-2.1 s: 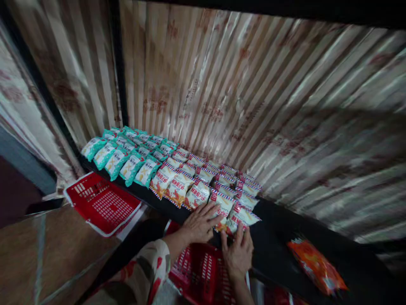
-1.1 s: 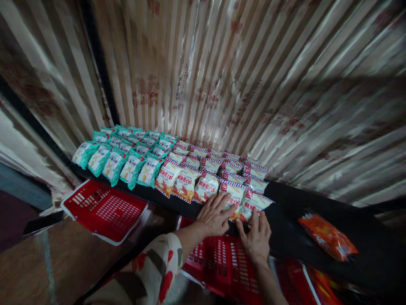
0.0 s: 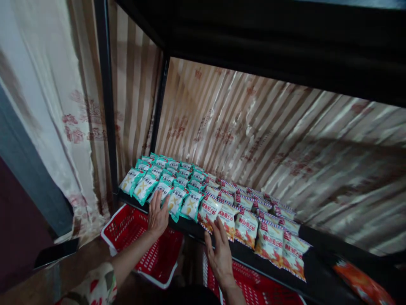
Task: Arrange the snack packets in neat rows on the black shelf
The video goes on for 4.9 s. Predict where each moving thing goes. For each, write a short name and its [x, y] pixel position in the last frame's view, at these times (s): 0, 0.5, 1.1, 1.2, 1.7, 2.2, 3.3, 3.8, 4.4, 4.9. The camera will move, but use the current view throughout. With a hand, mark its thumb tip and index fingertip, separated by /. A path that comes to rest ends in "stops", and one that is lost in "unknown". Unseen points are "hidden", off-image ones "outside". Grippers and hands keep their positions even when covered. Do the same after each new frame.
left hand: [164, 208]/[169, 196] [161, 207]/[167, 195] [163, 211]/[170, 198] [163, 212]/[170, 199] [161, 215]/[170, 198] [159, 220]/[166, 204] [141, 177]/[148, 167] [147, 171]/[150, 165] [155, 181]/[160, 176] [155, 181]/[161, 175]
right hand: [207, 234]/[209, 220] [213, 265]/[215, 251] [245, 299]/[243, 282] [242, 299]/[241, 285] [205, 270]/[204, 258] [197, 260]/[197, 248] [157, 174]/[153, 171] [153, 166]/[148, 165] [160, 165]/[158, 165] [160, 164]/[159, 164]

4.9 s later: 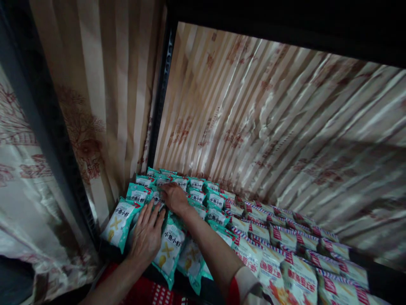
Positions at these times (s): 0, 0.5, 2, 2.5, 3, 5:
left hand: [157, 224]/[165, 211] [181, 254]/[195, 238] [209, 195]/[207, 186] [214, 195]/[212, 188] [227, 212]/[225, 211] [247, 220]/[239, 222]

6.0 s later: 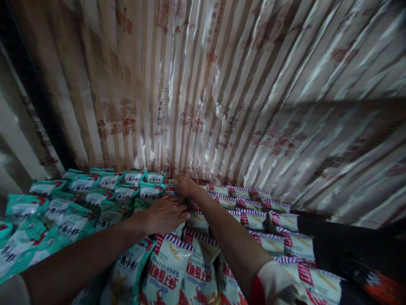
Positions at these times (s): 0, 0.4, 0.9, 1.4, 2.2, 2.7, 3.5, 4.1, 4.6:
left hand: [189, 214]/[190, 213] [183, 204]/[188, 202] [171, 211]/[179, 215] [167, 213]/[175, 217] [175, 230]/[177, 233] [186, 304]/[200, 273] outside/[180, 275] [164, 304]/[179, 275] outside/[181, 276]
right hand: [177, 187]/[174, 181] [183, 184]/[178, 173] [177, 196]/[174, 197] [175, 188]/[174, 193] [184, 215]/[177, 218] [175, 213]/[172, 215] [176, 209]/[171, 213] [216, 256]/[209, 239] [193, 225]/[189, 205]

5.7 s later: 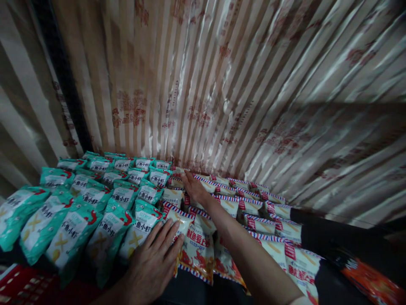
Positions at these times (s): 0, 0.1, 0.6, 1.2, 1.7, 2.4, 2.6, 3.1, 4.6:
left hand: [177, 261]/[186, 237] [177, 262]/[186, 237] [176, 262]/[185, 237] [177, 260]/[187, 239] [183, 269]/[194, 247] [196, 268]/[204, 246] stops

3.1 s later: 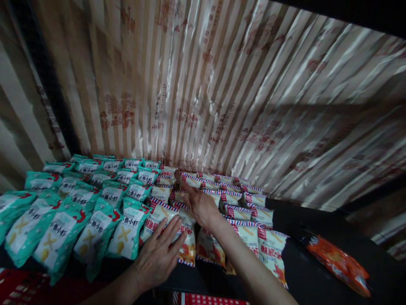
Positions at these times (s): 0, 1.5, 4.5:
right hand: [184, 193]/[183, 182] [187, 170]/[189, 173] unknown

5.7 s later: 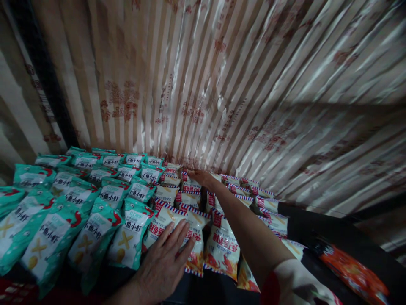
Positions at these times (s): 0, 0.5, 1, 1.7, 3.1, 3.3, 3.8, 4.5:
left hand: [186, 260]/[196, 240] [187, 264]/[196, 242] [190, 268]/[198, 245] [210, 281]/[224, 262] [215, 283]/[228, 259] [217, 284]/[229, 259] [218, 282]/[229, 258] [219, 280]/[226, 256]
right hand: [188, 172]/[190, 178] [203, 175]/[200, 173] [243, 242]/[231, 230] [226, 224]/[218, 214] [218, 193]/[215, 195] [215, 193]/[212, 196] [222, 184]/[218, 184] [213, 181]/[210, 180]

